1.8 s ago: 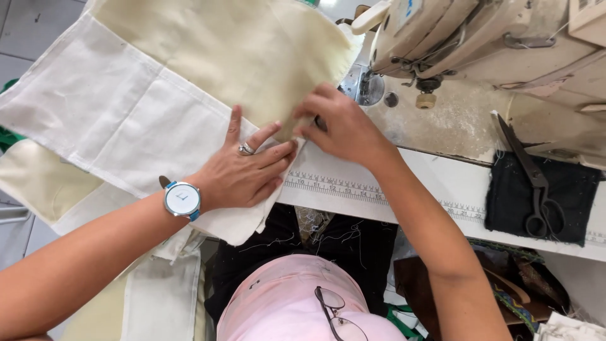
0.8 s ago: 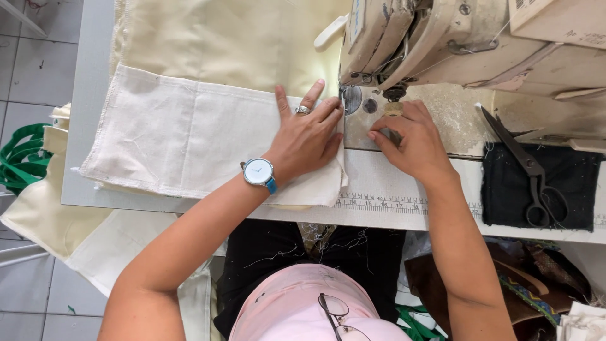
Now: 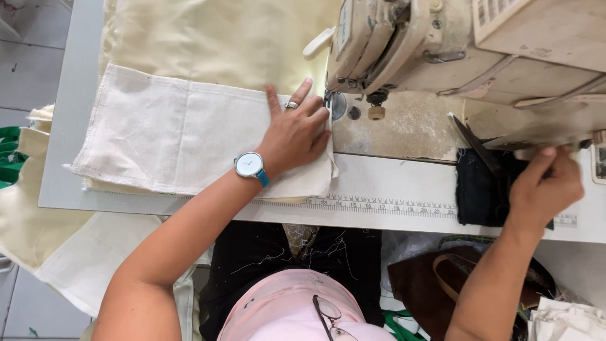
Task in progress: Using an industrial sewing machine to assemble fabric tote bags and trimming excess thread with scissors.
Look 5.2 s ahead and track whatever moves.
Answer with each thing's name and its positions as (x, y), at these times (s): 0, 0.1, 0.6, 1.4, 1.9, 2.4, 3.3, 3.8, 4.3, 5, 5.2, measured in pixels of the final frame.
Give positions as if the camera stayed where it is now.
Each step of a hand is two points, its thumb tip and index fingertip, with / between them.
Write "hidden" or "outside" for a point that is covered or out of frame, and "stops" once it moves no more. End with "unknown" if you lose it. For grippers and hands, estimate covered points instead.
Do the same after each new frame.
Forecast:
cream tote bag with white pocket: (216, 83) (213, 82) (220, 89) (251, 95) (251, 95) (253, 93) (216, 103) (211, 97) (214, 106) (223, 95) (221, 90)
left hand: (326, 131)/(320, 125) (326, 133)/(320, 126) (328, 141)/(325, 131) (323, 144)/(326, 128) (322, 145)/(324, 131) (322, 144)/(320, 130) (327, 207)/(325, 196) (324, 189)/(318, 193) (318, 190)/(312, 190) (318, 185)/(314, 185) (318, 184)/(308, 182)
right hand: (555, 149)/(539, 156) (538, 152)/(522, 157) (536, 159)/(565, 143) outside outside outside (335, 173)/(331, 172) (327, 180)/(320, 177) (325, 179)/(320, 177) (327, 174)/(322, 173) (321, 172)/(321, 171)

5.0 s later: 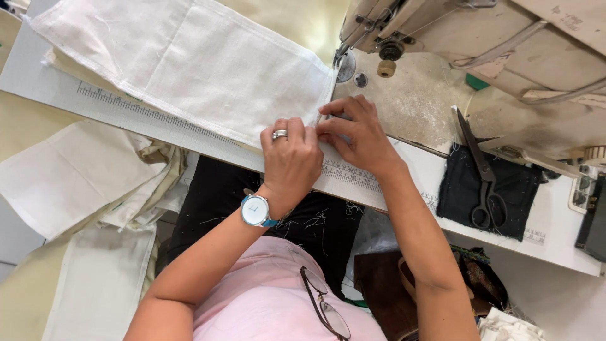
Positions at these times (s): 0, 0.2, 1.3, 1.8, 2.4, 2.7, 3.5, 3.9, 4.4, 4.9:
cream tote bag with white pocket: (232, 14) (231, 10) outside outside outside outside outside outside outside outside
left hand: (310, 142)/(306, 140) (310, 143)/(301, 137) (311, 134)/(304, 132) (299, 115)/(300, 119) (329, 92)/(334, 98) (333, 98)/(330, 99) (314, 118)/(326, 104) (314, 87)/(331, 78) (316, 106)/(319, 96) (317, 98)/(324, 88)
right hand: (322, 133)/(317, 130) (316, 130)/(317, 129) (307, 130)/(305, 123) (314, 129)/(306, 124) (312, 135)/(308, 135) (312, 136)/(307, 134) (327, 127)/(320, 127) (330, 96)/(322, 97) (329, 97)/(324, 98) (335, 91)/(329, 93)

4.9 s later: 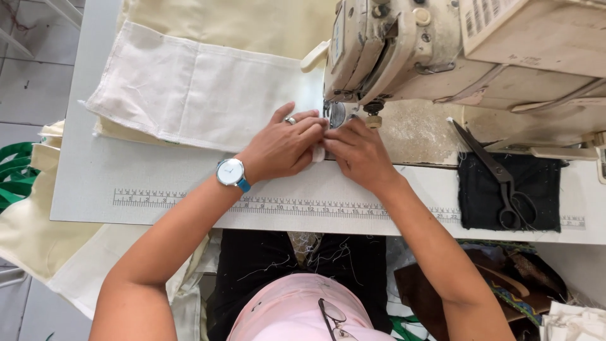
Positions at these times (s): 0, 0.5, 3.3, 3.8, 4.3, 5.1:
cream tote bag with white pocket: (225, 47) (223, 35) (217, 21) (199, 17) (109, 80) (123, 156)
large black scissors: (502, 175) (502, 175) (502, 175) (502, 175) (502, 175) (387, 161)
left hand: (313, 151)/(317, 141) (314, 137)/(315, 132) (316, 112)/(323, 87) (303, 102)/(310, 78) (270, 109)/(249, 75) (280, 150)/(244, 113)
right hand: (327, 143)/(322, 146) (334, 138)/(324, 132) unknown

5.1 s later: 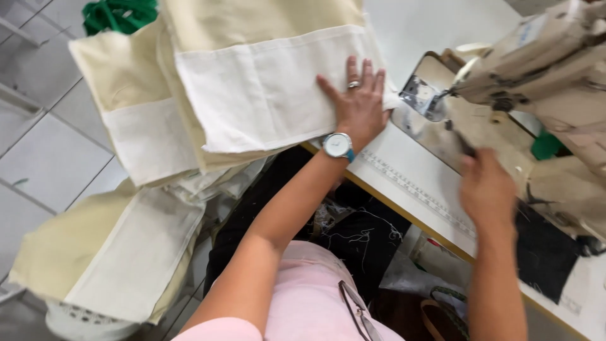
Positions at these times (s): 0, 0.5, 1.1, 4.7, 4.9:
cream tote bag with white pocket: (270, 43) (267, 45) (239, 24) (159, 84) (159, 84)
cream tote bag with white pocket: (106, 246) (106, 246) (106, 246) (41, 47) outside
large black scissors: (478, 163) (440, 139) (440, 160) (518, 205) (522, 219)
left hand: (392, 111)/(384, 67) (387, 110)/(379, 72) (350, 80)/(349, 56) (187, 41)/outside (307, 148)/(315, 90)
right hand: (470, 160)/(476, 160) (402, 105)/(412, 109) (399, 137)/(415, 135) (506, 194)/(515, 179) (506, 194)/(512, 183)

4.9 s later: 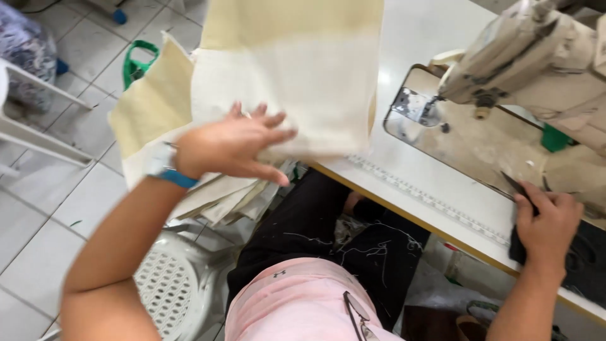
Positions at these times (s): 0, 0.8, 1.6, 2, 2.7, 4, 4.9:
cream tote bag with white pocket: (289, 43) (405, 27) (482, 135) (462, 138) (391, 16) (401, 26) (406, 36)
large black scissors: (547, 220) (599, 215) (590, 223) stops
white rectangular fabric piece: hidden outside outside outside hidden (406, 131) (400, 160)
left hand: (292, 164)/(297, 114) (378, 100)/(379, 71) (411, 117)/(417, 93) (400, 117)/(409, 95) (380, 115)/(354, 108) (360, 106)/(355, 113) (371, 129)/(358, 139)
right hand: (520, 195)/(524, 183) (585, 204)/(582, 198) outside outside unknown

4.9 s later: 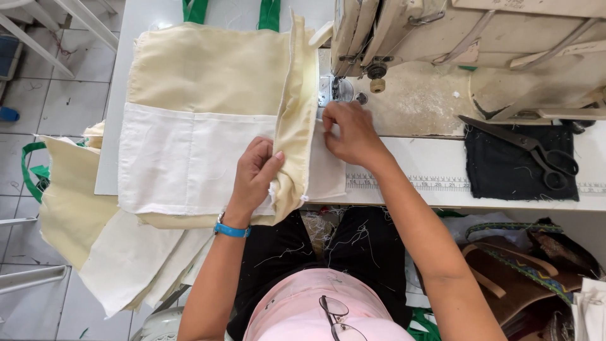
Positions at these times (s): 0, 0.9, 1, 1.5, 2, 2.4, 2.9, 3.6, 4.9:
cream tote bag with white pocket: (216, 114) (223, 112) (229, 116) (233, 113) (232, 114) (237, 114) (234, 113) (139, 74) (225, 116)
white rectangular fabric piece: (327, 166) (328, 133) (336, 153) (339, 162) (338, 164) hidden hidden (269, 150) (328, 167)
left hand: (282, 154)/(276, 167) (296, 158)/(295, 159) (309, 171)/(307, 171) (313, 170)/(310, 166) (315, 174)/(314, 167) (320, 174)/(318, 168) (319, 173)/(316, 163) (204, 133)/(201, 96) (293, 173)/(303, 168)
right hand: (327, 137)/(329, 131) (314, 167)/(316, 134) (318, 166)/(320, 136) (320, 171)/(326, 129) (318, 171)/(322, 130) (319, 167)/(323, 133) (325, 181)/(323, 133) (312, 202)/(310, 139) (310, 198)/(315, 143)

